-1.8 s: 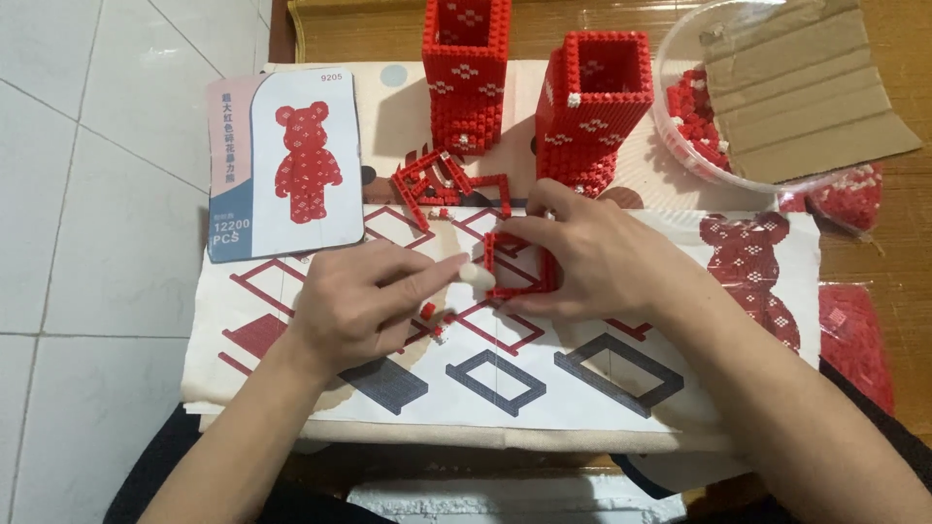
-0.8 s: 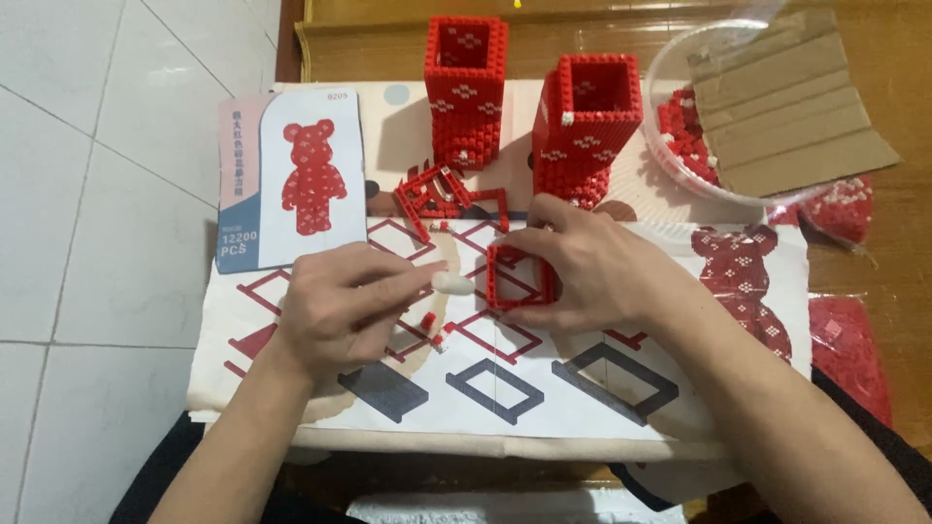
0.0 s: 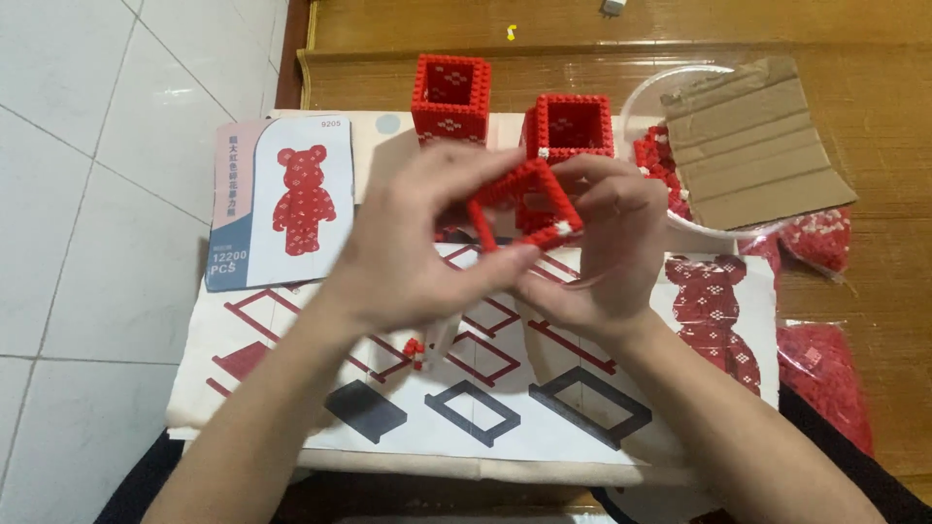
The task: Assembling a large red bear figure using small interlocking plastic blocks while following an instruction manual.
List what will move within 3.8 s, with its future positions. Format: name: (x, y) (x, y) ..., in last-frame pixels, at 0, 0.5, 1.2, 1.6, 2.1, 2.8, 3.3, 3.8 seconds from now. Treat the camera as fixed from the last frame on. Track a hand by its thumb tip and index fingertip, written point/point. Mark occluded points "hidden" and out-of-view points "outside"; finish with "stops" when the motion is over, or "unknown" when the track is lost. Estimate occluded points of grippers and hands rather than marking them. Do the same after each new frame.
red square brick frame with white corner: (524, 208) (445, 76) (430, 63) (429, 57) (431, 62) (503, 40) (544, 147) (575, 176)
red hollow brick bear leg: (451, 109) (451, 109) (451, 109) (451, 109) (433, 127) (490, 158) (533, 242) (561, 262)
left hand: (522, 255)/(525, 146) (438, 106)/(431, 38) (374, 59)/(413, 27) (353, 51)/(386, 25) (387, 119)/(387, 25) (529, 180)/outside (562, 241)/(502, 105) (592, 276)/(518, 141)
right hand: (502, 273)/(589, 194) (517, 235)/(579, 165) (622, 173)/(636, 126) (472, 81)/(469, 46) (439, 100)/(440, 73) (541, 92)/(520, 88) (609, 197)/(570, 182) (630, 239)/(589, 206)

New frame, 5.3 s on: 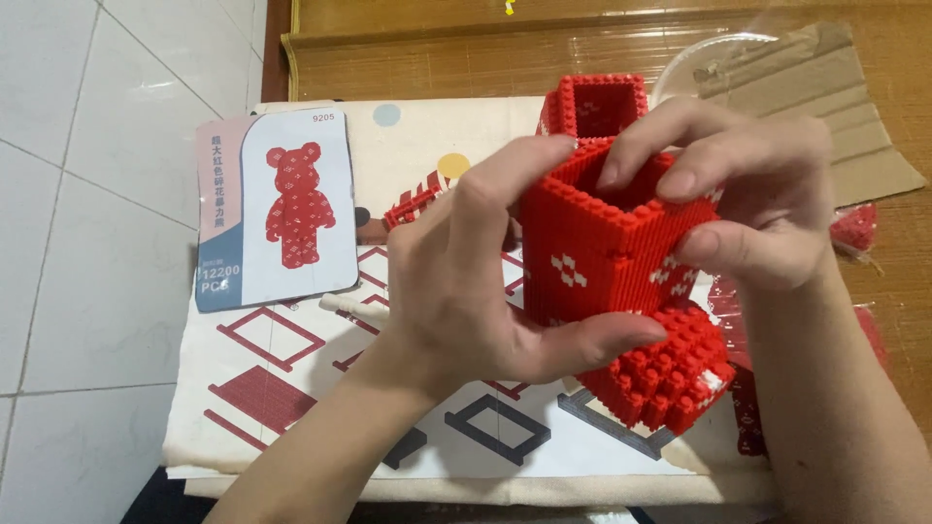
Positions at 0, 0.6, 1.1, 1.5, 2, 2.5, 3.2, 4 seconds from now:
red square brick frame with white corner: (619, 186) (620, 179) (649, 195) (645, 196) (641, 201) (625, 236) (391, 121) (358, 148)
red hollow brick bear leg: (623, 288) (623, 280) (637, 293) (631, 298) (635, 306) (640, 339) (661, 319) (612, 316)
left hand: (667, 321)/(559, 140) (663, 322)/(561, 144) (653, 426)/(640, 193) (674, 369)/(638, 206) (673, 358)/(639, 218) (588, 467)/(616, 225) (394, 142)/(380, 130) (630, 294)/(597, 245)
right hand: (687, 246)/(669, 202) (688, 243)/(665, 191) (706, 241)/(681, 187) (702, 257)/(676, 204) (700, 286)/(675, 212) (685, 315)/(674, 196) (778, 354)/(782, 359) (647, 337)/(660, 259)

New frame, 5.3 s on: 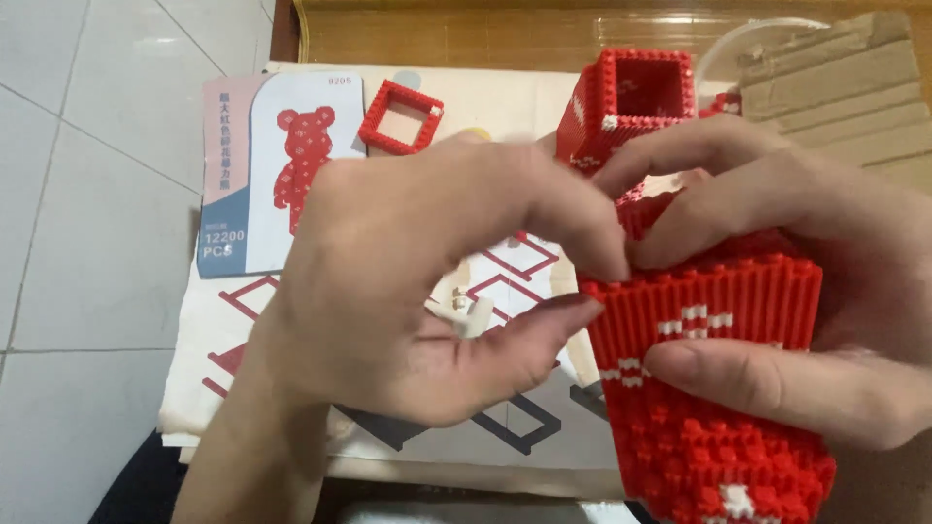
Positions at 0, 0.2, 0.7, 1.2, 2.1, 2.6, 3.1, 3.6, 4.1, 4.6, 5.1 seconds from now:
red hollow brick bear leg: (706, 357) (671, 359) (624, 325) (653, 332) (625, 327) (572, 313) (580, 303) stops
thin red brick frame layer: hidden hidden hidden (622, 238) (574, 207) (585, 243) (652, 204) (664, 170) (648, 164) (649, 128) (664, 125)
left hand: (585, 309)/(614, 270) (541, 299)/(553, 272) (513, 297)/(492, 277) (546, 297)/(557, 247) (525, 247)/(549, 208) (562, 238)/(571, 212) (627, 238)/(623, 184) (595, 167)/(611, 152) (582, 160)/(592, 157) (594, 118)/(604, 101) (598, 126)/(614, 93)
right hand: (681, 364)/(650, 255) (630, 357)/(603, 277) (596, 327)/(573, 272) (624, 327)/(618, 229) (617, 340)/(601, 161) (592, 363)/(563, 207) (673, 190)/(702, 137) (624, 157)/(659, 147) (610, 147)/(643, 141) (630, 119)/(638, 92) (605, 157)/(646, 68)

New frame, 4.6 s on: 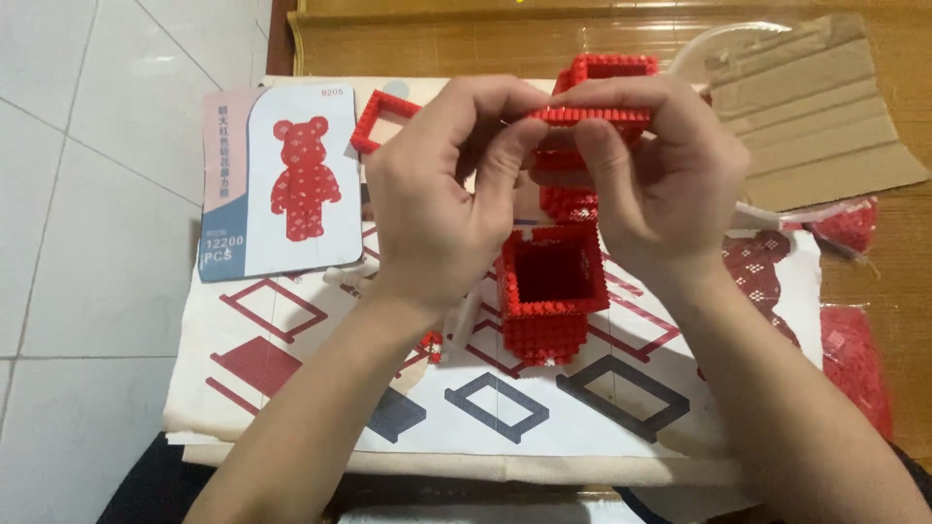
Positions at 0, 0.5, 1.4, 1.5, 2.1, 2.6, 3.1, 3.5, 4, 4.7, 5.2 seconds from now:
thin red brick frame layer: (590, 128) (604, 125) (608, 121) (610, 117) (570, 133) (590, 137) (561, 158) (559, 155) (557, 145) (632, 124) (726, 118)
left hand: (540, 121)/(545, 105) (545, 128)/(554, 98) (526, 156)/(546, 133) (541, 165)/(550, 143) (544, 231)/(560, 198) (574, 182)/(563, 177) (580, 174)/(555, 147) (564, 165)/(548, 138) (553, 155)/(533, 133) (617, 140)/(590, 107) (689, 137)/(685, 83)
right hand: (575, 122)/(581, 97) (560, 157)/(587, 76) (566, 171)/(562, 146) (569, 168)/(578, 121) (587, 182)/(576, 98) (619, 151)/(589, 67) (574, 164)/(575, 143) (556, 164)/(561, 142) (553, 155)/(557, 135) (608, 126)/(622, 107) (708, 108)/(729, 90)

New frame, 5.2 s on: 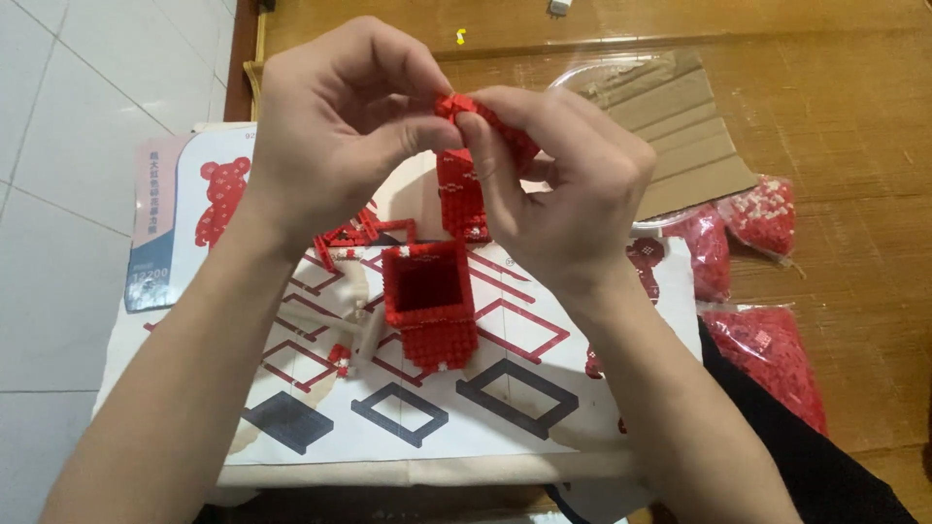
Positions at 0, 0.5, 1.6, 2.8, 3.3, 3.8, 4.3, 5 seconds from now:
thin red brick frame layer: (484, 124) (699, 56) (726, 52) (412, 204) (434, 207) (432, 209) (429, 211) (415, 200)
tiny white brick: hidden hidden hidden (356, 227) (366, 213) (366, 215) (360, 214) (349, 193)
left hand: (459, 141)/(441, 97) (566, 37)/(564, 40) (571, 164)/(582, 162) (367, 236)/(351, 204) (380, 220)/(361, 187) (383, 224)/(357, 193) (377, 225)/(354, 196) (368, 201)/(352, 177)
right hand: (471, 116)/(472, 100) (782, 9)/(765, 14) (669, 66)/(718, 14) (414, 238)/(405, 167) (433, 227)/(434, 195) (429, 229)/(431, 198) (422, 230)/(425, 200) (408, 210)/(409, 187)

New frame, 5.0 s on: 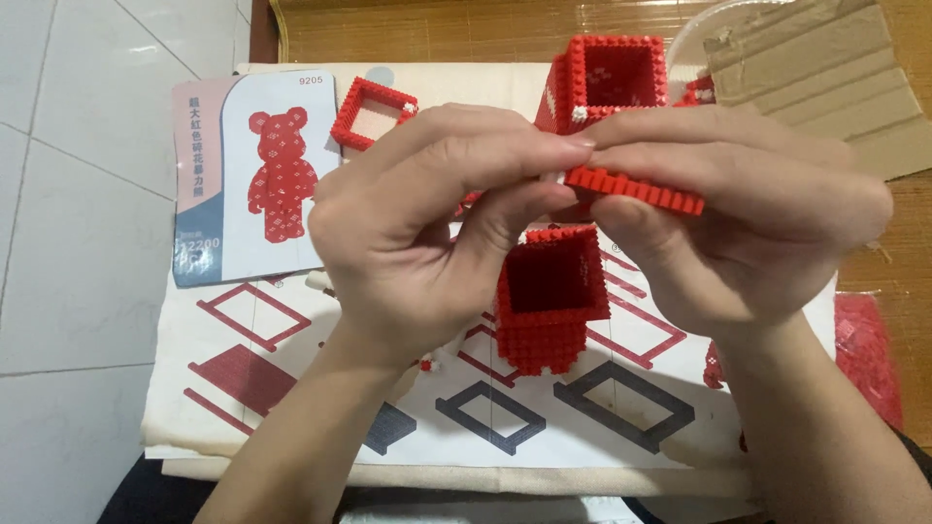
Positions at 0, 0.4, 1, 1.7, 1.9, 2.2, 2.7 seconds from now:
small cream plastic mallet: (418, 318) (418, 318) (418, 318) (435, 139) (436, 125) (457, 152) (443, 154)
thin red brick frame layer: (631, 189) (597, 145) (572, 102) (484, 132) (488, 144) stops
tiny white brick: (555, 178) (546, 145) (511, 136) (488, 154) hidden hidden hidden
left hand: (576, 190)/(571, 157) (553, 157)/(555, 132) (406, 275)/(415, 244) (387, 177)/(408, 140) (392, 170)/(410, 124) (410, 187)/(436, 164) (406, 191)/(433, 160)
right hand: (587, 197)/(598, 167) (581, 165)/(603, 126) (578, 136)/(582, 129) (525, 144)/(522, 111) (519, 164)/(511, 104) (515, 133)/(522, 103) (523, 170)/(518, 99)

